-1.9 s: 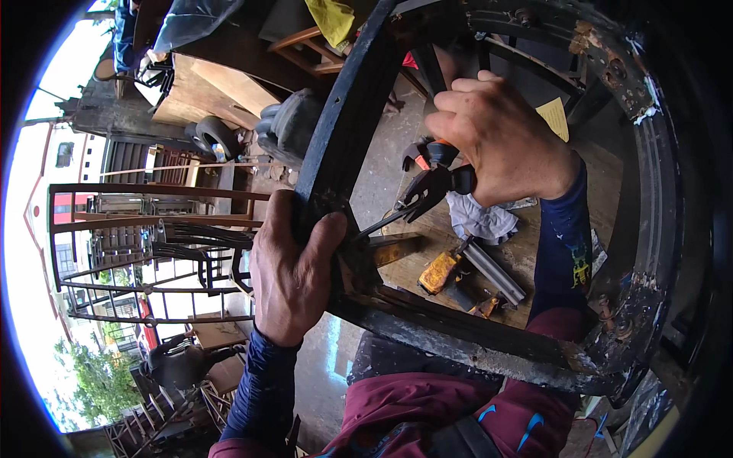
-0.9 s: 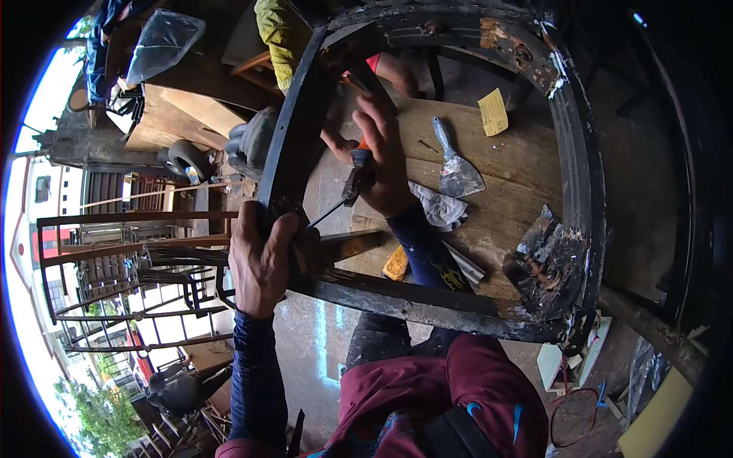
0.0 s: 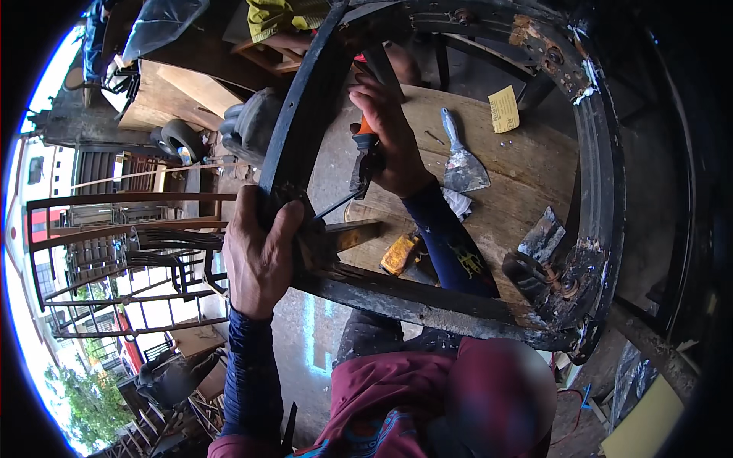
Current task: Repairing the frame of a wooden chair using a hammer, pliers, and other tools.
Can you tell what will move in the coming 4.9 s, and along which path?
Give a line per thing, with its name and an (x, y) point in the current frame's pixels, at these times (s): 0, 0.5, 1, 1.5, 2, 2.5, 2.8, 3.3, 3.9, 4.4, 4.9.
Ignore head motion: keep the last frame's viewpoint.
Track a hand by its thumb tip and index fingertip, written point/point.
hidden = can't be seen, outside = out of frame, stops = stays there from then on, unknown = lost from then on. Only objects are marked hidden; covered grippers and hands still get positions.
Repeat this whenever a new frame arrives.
orange-handled pliers: (364, 155) (366, 157) (386, 181) (389, 189) (436, 167) (573, 312) (538, 270) (478, 210) (422, 163) (449, 186) (465, 176)
black wooden chair frame: (447, 155) (441, 159) (448, 157) (460, 137) (460, 138) (458, 147) (446, 113) (451, 136) (469, 139) (456, 138) (459, 139)
left hand: (294, 203)/(273, 201) (294, 203)/(273, 203) (294, 202)/(272, 204) (294, 196)/(271, 203) (296, 198)/(273, 203) (314, 187)/(304, 185) (356, 144)/(340, 144) (322, 167)/(311, 166) (304, 176)/(295, 177) (250, 154)/(293, 163) (331, 202)/(269, 175)
right hand: (340, 150)/(351, 91) (353, 135)/(352, 120) (386, 181)/(385, 172) (382, 192)/(384, 158) (425, 187)/(428, 174) (540, 339)/(521, 280) (512, 144)/(459, 124) (538, 95)/(444, 45) (476, 167)/(452, 127) (490, 201)/(475, 154) (507, 190)/(497, 140)

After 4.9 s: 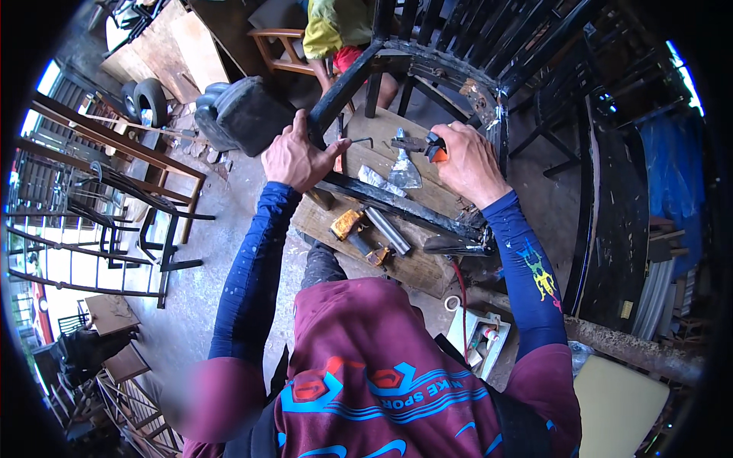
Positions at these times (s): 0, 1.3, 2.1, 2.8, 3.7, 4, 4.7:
orange-handled pliers: (421, 144) (417, 146) (406, 132) (384, 145) (394, 149) (399, 151) (377, 145)
L-shaped hex key: (359, 141) (359, 141) (359, 141) (347, 146) (350, 151) (354, 157) (347, 148)
black wooden chair frame: (421, 128) (404, 124) (421, 123) (418, 119) (403, 113) (390, 105) (410, 113)
left hand: (345, 142)/(302, 120) (353, 160)/(294, 128) (330, 151)/(296, 142) (330, 153)/(296, 144) (331, 159)/(300, 145) (334, 163)/(301, 141) (327, 160)/(296, 140)
right hand: (441, 154)/(441, 130) (425, 164)/(429, 139) (418, 151)/(414, 131) (404, 153)/(394, 127) (413, 152)/(414, 146) (419, 148)/(414, 145) (362, 155)/(362, 144)

